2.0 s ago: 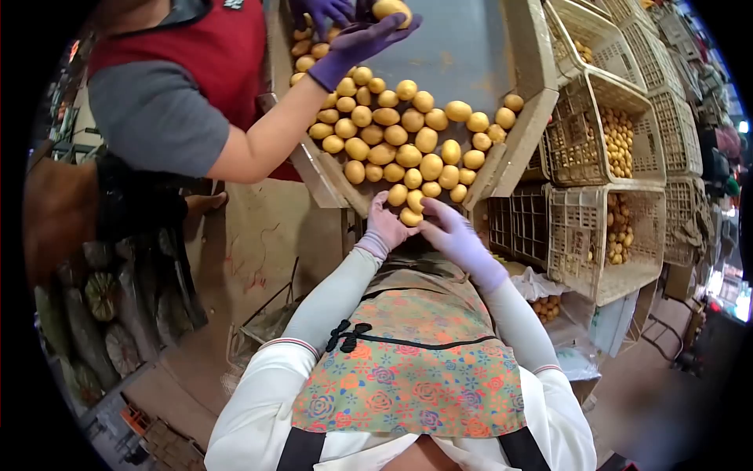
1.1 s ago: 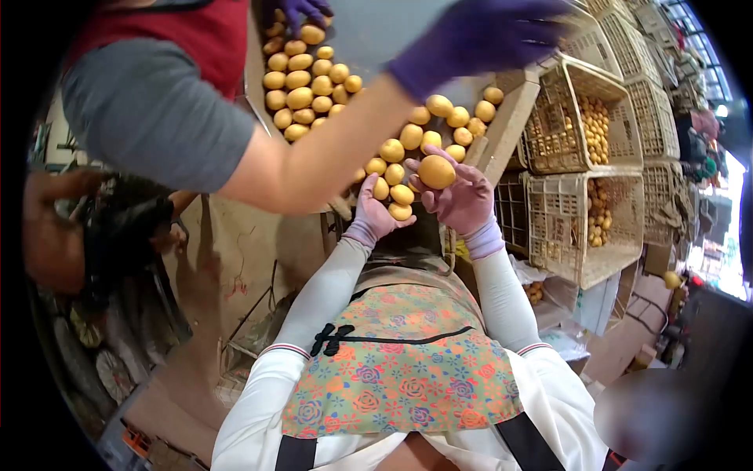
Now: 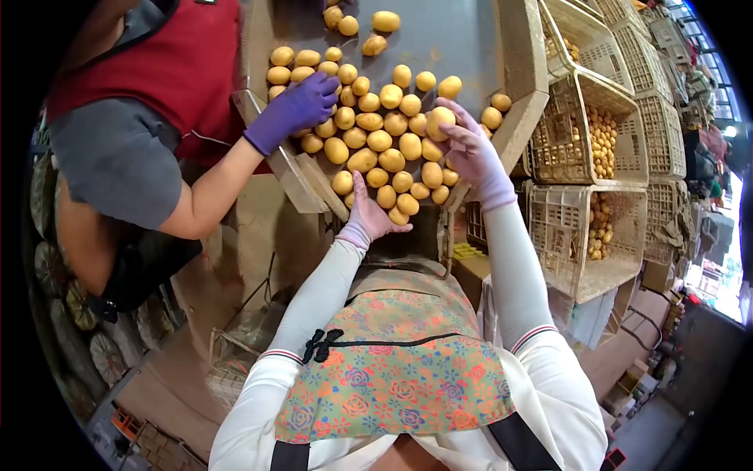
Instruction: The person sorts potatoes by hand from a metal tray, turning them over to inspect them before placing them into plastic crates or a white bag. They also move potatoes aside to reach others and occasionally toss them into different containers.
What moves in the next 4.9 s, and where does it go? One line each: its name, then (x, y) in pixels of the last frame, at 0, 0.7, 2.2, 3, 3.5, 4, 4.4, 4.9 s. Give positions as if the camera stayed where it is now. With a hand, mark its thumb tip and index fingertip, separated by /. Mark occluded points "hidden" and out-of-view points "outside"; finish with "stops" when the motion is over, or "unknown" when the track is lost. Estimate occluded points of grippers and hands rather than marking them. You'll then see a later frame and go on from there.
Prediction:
large oval yellow potato: hidden hidden hidden (387, 168) (405, 182) (430, 201) (455, 220) hidden
left hand: (355, 170)/(391, 172) (375, 191)/(393, 183) (359, 196)/(389, 193) (349, 172)/(389, 172) (354, 174)/(394, 172) (358, 173)/(390, 171) (357, 172)/(393, 173) (364, 174)/(390, 176)
right hand: (444, 128)/(438, 104) (416, 218)/(411, 196) (500, 216)/(504, 191) (406, 173)/(413, 148) (393, 171)/(385, 160) (402, 178)/(390, 158) (459, 243)/(447, 205) (479, 241)/(489, 216)

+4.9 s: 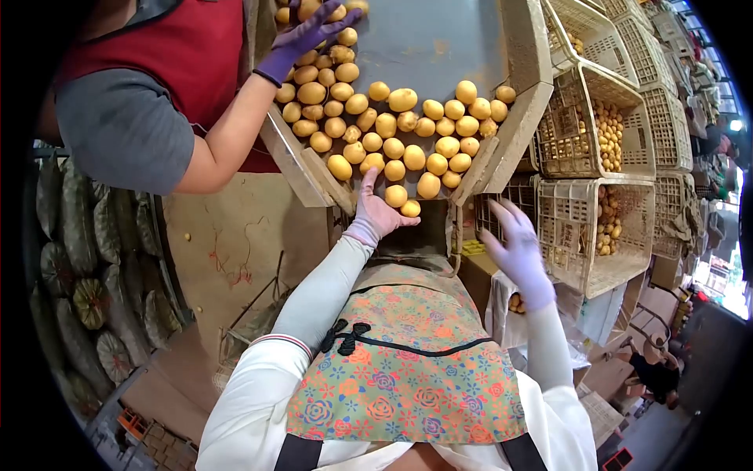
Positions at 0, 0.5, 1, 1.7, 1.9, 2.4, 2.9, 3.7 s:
small yellow potato: (466, 92) (466, 92) (445, 90) (419, 101) (492, 245) hidden hidden hidden
left hand: (370, 168)/(397, 170) (360, 161)/(393, 165) (359, 160)/(396, 166) (353, 164)/(391, 161) (356, 161)/(394, 163) (362, 171)/(394, 169) (367, 165)/(403, 171) (384, 173)/(402, 173)
right hand: (487, 233)/(496, 208) (408, 132)/(411, 104) (444, 99)/(457, 82) (415, 109)/(421, 90) (487, 253)/(482, 239) (415, 200)/(404, 171) (415, 195)/(400, 163) (499, 251)/(513, 224)

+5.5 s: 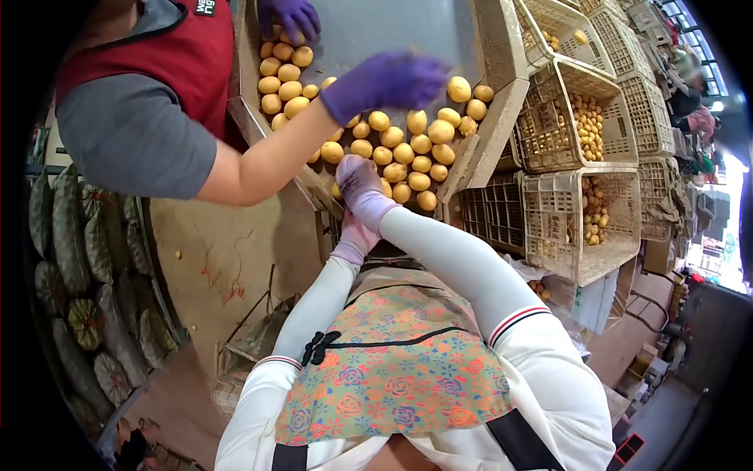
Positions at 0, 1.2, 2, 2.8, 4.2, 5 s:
oblong yellow potato: hidden hidden (437, 196) (506, 287) hidden hidden
left hand: (348, 195)/(368, 184) (362, 177)/(387, 178) (340, 181)/(372, 173) (347, 181)/(363, 182) (351, 175)/(382, 169) (361, 175)/(382, 176)
right hand: (350, 176)/(349, 170) (409, 156)/(403, 125) (442, 180)/(427, 177) (501, 284)/(506, 276) (327, 147)/(319, 132) (477, 126)/(492, 101)

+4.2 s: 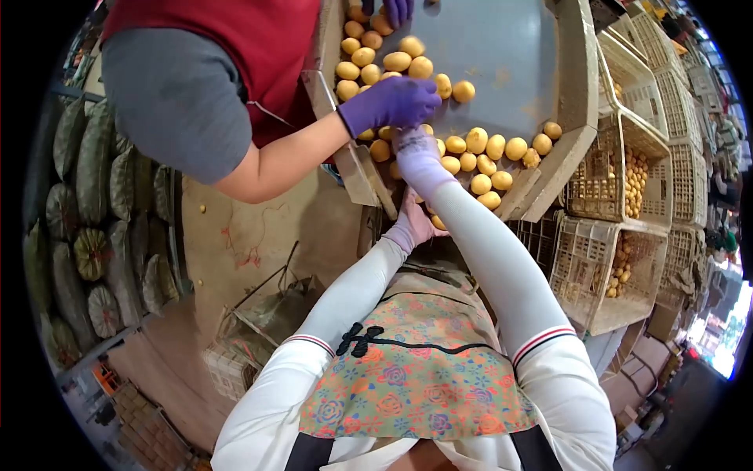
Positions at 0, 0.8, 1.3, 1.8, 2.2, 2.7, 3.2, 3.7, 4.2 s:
left hand: (411, 178)/(442, 180) (423, 181)/(440, 186) (408, 178)/(432, 174) (419, 181)/(443, 181) (436, 191)/(448, 186) (415, 181)/(441, 187) (436, 190)/(448, 189) stops
right hand: (395, 145)/(389, 128) (548, 164)/(565, 144) (420, 209)/(423, 177) (397, 178)/(398, 147) (429, 219)/(441, 181) (437, 195)/(445, 162) (449, 168)/(459, 137) (438, 177)/(448, 141) (437, 181)/(448, 144)

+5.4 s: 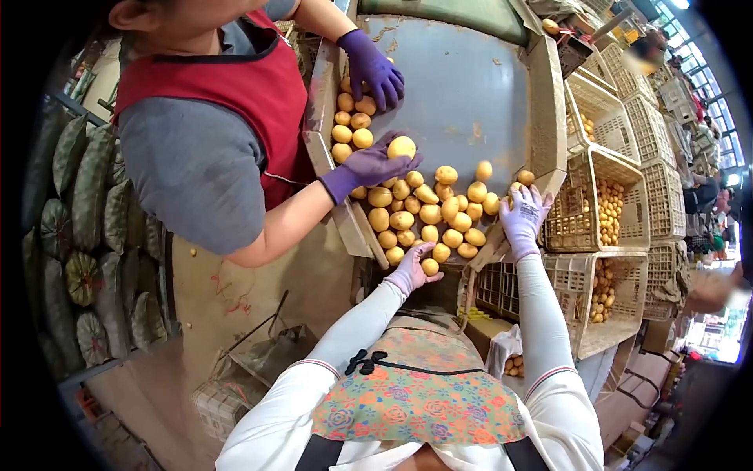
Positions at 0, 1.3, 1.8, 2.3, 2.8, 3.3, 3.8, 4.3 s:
right hand: (505, 200)/(514, 189) (505, 207)/(516, 194) (533, 184)/(573, 174) (505, 238)/(518, 218) (510, 238)/(518, 218) (511, 241)/(512, 221) stops

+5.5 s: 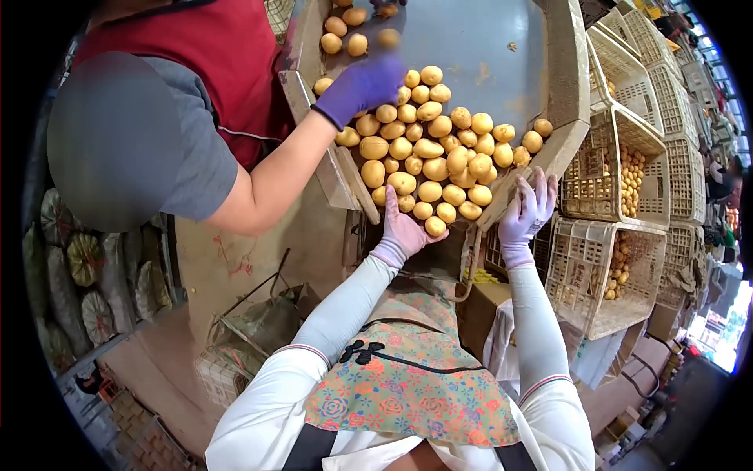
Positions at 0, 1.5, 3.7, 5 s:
left hand: (385, 186)/(426, 186) (394, 200)/(417, 189) (386, 207)/(409, 198) (381, 194)/(412, 189)
right hand: (520, 192)/(522, 176) (389, 174)/(389, 170) (442, 200)/(458, 171) (432, 199)/(458, 165)

